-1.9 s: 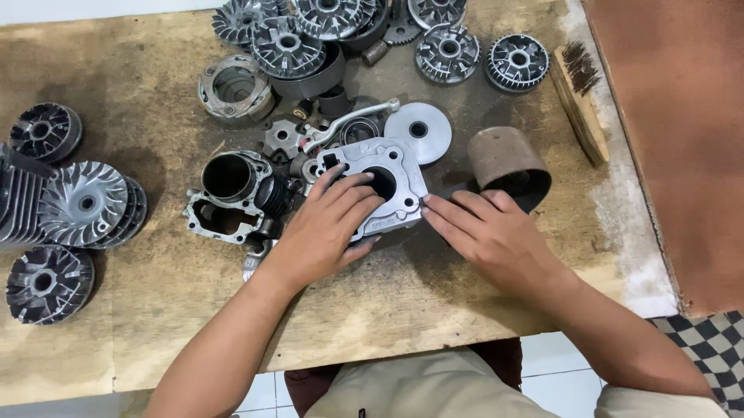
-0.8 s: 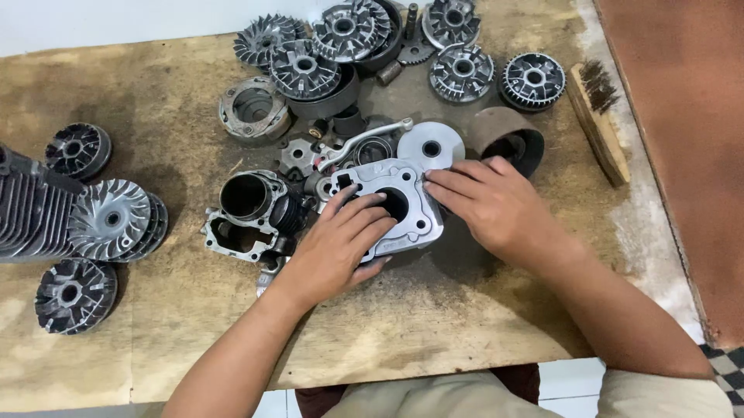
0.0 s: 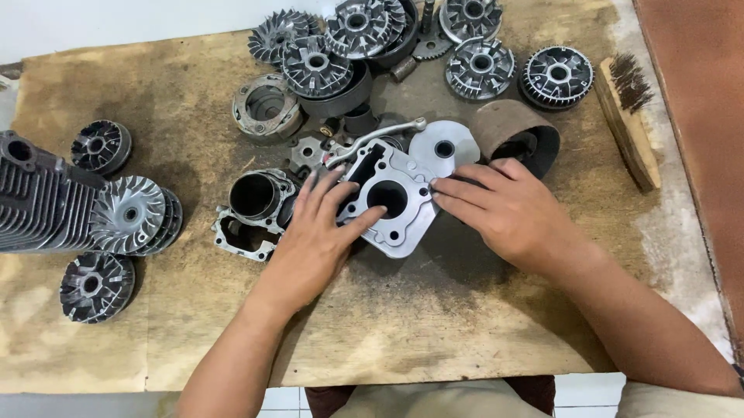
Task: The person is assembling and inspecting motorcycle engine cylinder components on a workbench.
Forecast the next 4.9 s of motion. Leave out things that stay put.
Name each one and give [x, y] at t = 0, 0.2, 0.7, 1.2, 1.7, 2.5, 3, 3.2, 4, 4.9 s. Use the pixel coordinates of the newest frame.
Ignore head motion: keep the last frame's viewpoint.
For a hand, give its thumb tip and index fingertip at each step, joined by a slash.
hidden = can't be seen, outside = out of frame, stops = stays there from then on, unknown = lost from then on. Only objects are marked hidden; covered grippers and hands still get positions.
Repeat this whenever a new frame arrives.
silver engine cylinder block: [384, 200] [384, 197] [382, 201] [380, 206] [381, 209] [378, 210] stops
curled brown and black sandpaper strip: [511, 146] [515, 145] [508, 153] [504, 166] [504, 177] [499, 199] [490, 199] [496, 203] [494, 202] [481, 181]
left hand: [350, 234]/[377, 210] [366, 254]/[387, 210] [398, 265]/[383, 220] [387, 265]/[379, 224] [391, 265]/[379, 227] [383, 267]/[374, 230] [394, 260]/[373, 230] [392, 257]/[372, 228] [386, 256]/[371, 228] [383, 261]/[372, 230]
right hand: [462, 201]/[434, 194] [463, 200]/[434, 191] [464, 202]/[437, 190] [459, 220]/[433, 211] [461, 231]/[428, 217] [432, 244]/[420, 231] [427, 252]/[408, 235] [425, 251]/[402, 233] [430, 254]/[397, 229] [433, 240]/[402, 219]

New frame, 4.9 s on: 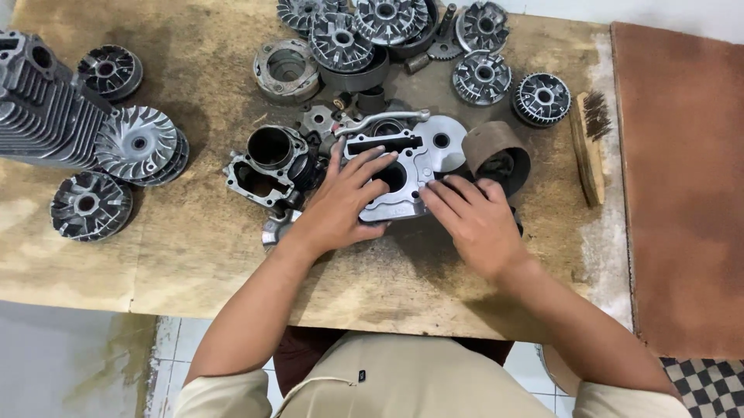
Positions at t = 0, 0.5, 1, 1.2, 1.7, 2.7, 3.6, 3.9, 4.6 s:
curled brown and black sandpaper strip: [494, 161] [478, 148] [475, 143] [471, 150] [469, 138] [474, 136] [487, 134] [492, 140] [496, 154]
right hand: [442, 206]/[418, 185] [437, 194]/[410, 174] [438, 195]/[415, 178] [439, 190]/[416, 176] [439, 183]/[418, 168] [434, 185]/[414, 156] [447, 173]/[422, 153] [447, 174]/[424, 153] [452, 180]/[431, 152]

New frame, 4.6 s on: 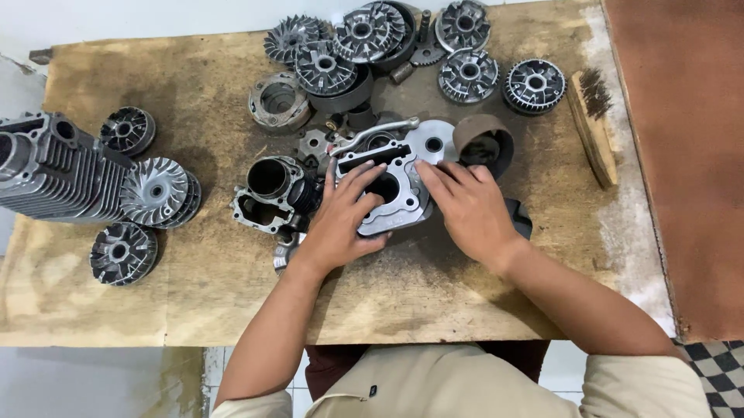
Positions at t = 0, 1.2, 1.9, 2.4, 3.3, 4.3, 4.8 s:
silver engine cylinder block: [380, 187] [381, 187] [387, 184] [389, 185] [391, 187] [392, 186] [396, 190]
curled brown and black sandpaper strip: [480, 149] [491, 185] [490, 202] [500, 196] [470, 191] [459, 191] [475, 187]
left hand: [390, 234]/[379, 207] [391, 237]/[382, 195] [397, 233]/[376, 174] [404, 237]/[379, 176] [395, 250]/[373, 170] [397, 252]/[374, 170] [391, 247]/[375, 173]
right hand: [441, 181]/[414, 157] [452, 218]/[422, 186] [443, 244]/[419, 215] [451, 243]/[424, 211] [437, 245]/[411, 224] [428, 250]/[400, 231] [443, 247]/[420, 224]

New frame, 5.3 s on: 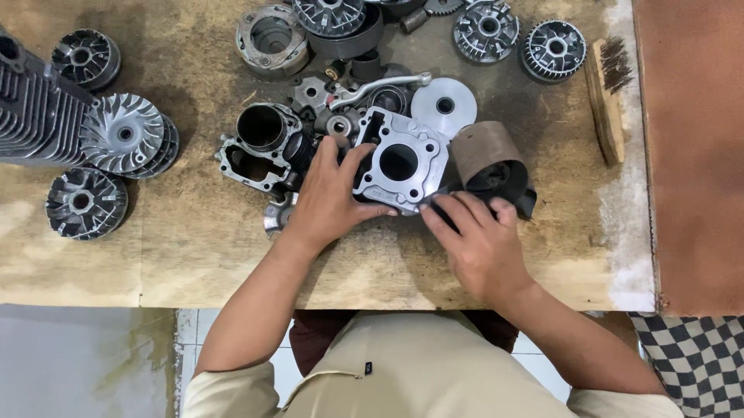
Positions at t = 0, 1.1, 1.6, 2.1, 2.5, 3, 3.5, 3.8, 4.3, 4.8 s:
curled brown and black sandpaper strip: [486, 168] [484, 179] [528, 126] [510, 129] [502, 148] [520, 141] [540, 145] [552, 146] [558, 157] [559, 154]
left hand: [392, 218]/[373, 149] [411, 215]/[390, 150] [414, 209]/[385, 148] [423, 210]/[364, 128] [402, 213]/[359, 122] [423, 225]/[354, 141] [422, 221]/[347, 165] [425, 223]/[360, 171] stops
right hand: [444, 231]/[419, 207] [442, 243]/[417, 217] [491, 187]/[460, 171] [480, 173]/[467, 155] [471, 182]/[457, 166] [471, 169]/[455, 137] [478, 184]/[446, 145] [473, 187]/[437, 148] stops

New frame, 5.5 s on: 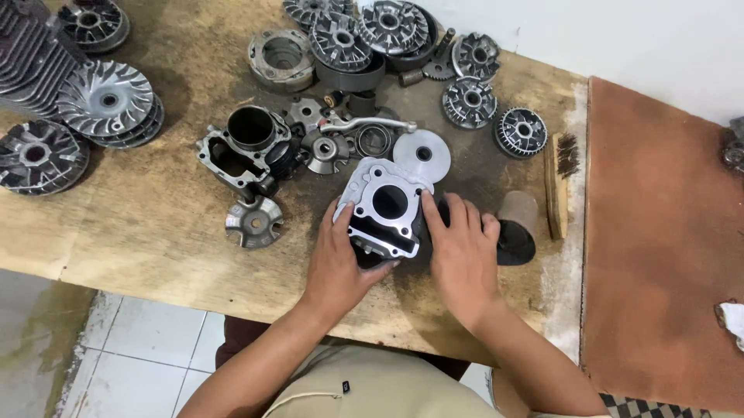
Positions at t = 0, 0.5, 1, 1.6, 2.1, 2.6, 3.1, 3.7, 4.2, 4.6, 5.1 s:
curled brown and black sandpaper strip: [513, 229] [516, 219] [512, 218] [506, 205] [495, 193] [482, 177] [476, 174] [467, 182] [463, 162] [453, 156] [454, 164]
left hand: [393, 263]/[350, 205] [393, 264]/[350, 205] [393, 264]/[351, 205] [394, 265]/[352, 205] [394, 267]/[353, 207] [396, 268]/[355, 209] [397, 268]/[357, 210] [396, 273]/[359, 214] [397, 275]/[359, 215] [401, 275]/[358, 214] [400, 282]/[338, 212]
right hand: [444, 233]/[423, 190] [447, 218]/[426, 177] [445, 225]/[419, 187] [436, 220]/[411, 190] [430, 216]/[409, 190] [420, 205]/[401, 181] [402, 219]/[388, 179] [390, 228]/[383, 188] [397, 214]/[386, 175] [404, 215]/[378, 185] [406, 222]/[384, 190]

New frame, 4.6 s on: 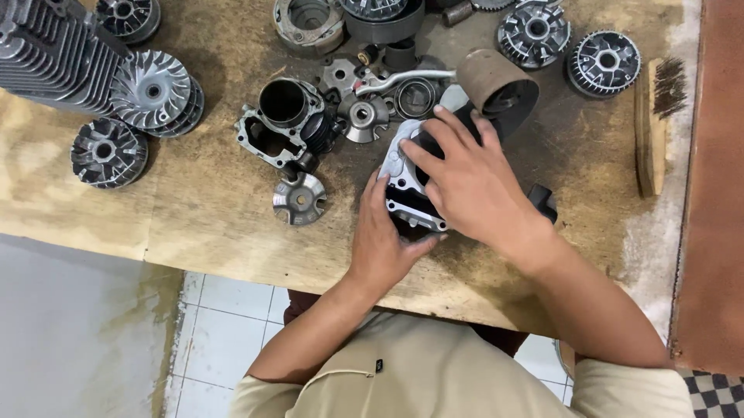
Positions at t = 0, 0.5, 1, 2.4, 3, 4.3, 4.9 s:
curled brown and black sandpaper strip: [493, 96] [493, 107] [489, 133] [527, 161] [477, 122] [468, 130] [455, 129]
left hand: [441, 238]/[387, 176] [441, 244]/[369, 176] [438, 241]/[375, 176] stops
right hand: [437, 174]/[406, 143] [439, 182]/[411, 148] [428, 216]/[408, 182] [464, 240]/[445, 207] [428, 207]/[408, 178] [424, 216]/[403, 189] [452, 211]/[421, 187]

